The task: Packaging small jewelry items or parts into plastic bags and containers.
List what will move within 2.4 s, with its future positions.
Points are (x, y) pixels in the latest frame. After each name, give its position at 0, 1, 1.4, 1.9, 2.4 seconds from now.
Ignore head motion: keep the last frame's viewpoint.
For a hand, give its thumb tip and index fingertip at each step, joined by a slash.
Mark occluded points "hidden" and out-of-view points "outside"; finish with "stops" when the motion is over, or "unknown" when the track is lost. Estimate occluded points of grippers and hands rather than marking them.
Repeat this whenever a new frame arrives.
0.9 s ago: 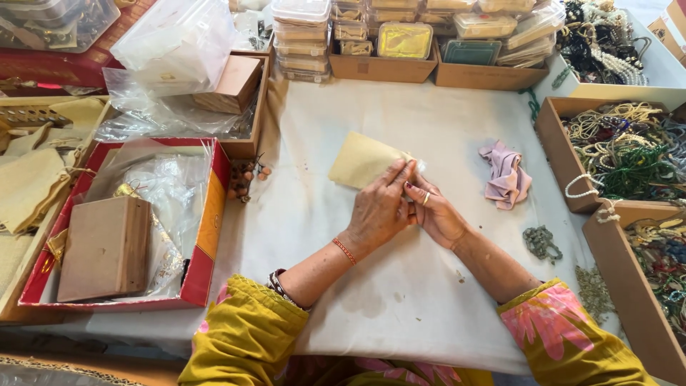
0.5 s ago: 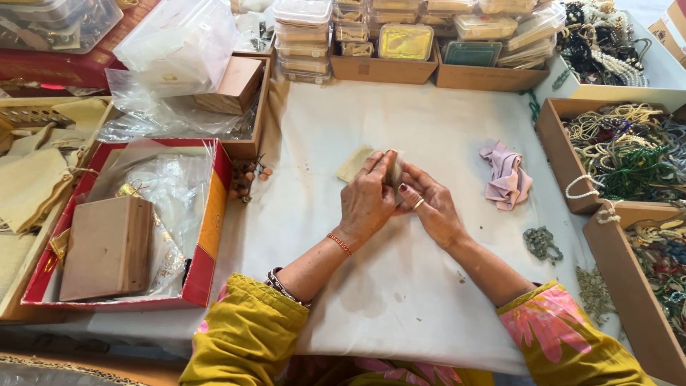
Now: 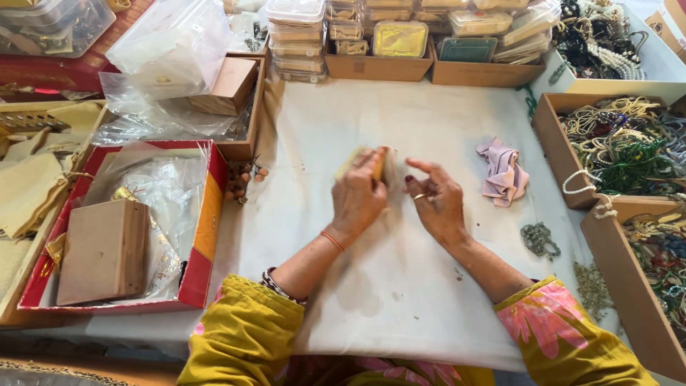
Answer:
beige cloth drawstring pouch: (367, 166) (395, 185) (429, 170) (406, 147) (393, 182)
left hand: (375, 182)/(381, 147) (375, 185)/(394, 175) (395, 176)/(405, 157) (378, 165)/(379, 154) (394, 187)/(390, 173)
right hand: (410, 182)/(409, 162) (415, 186)/(409, 160) (445, 156)/(441, 156) (429, 169)/(449, 143) (415, 183)/(422, 164)

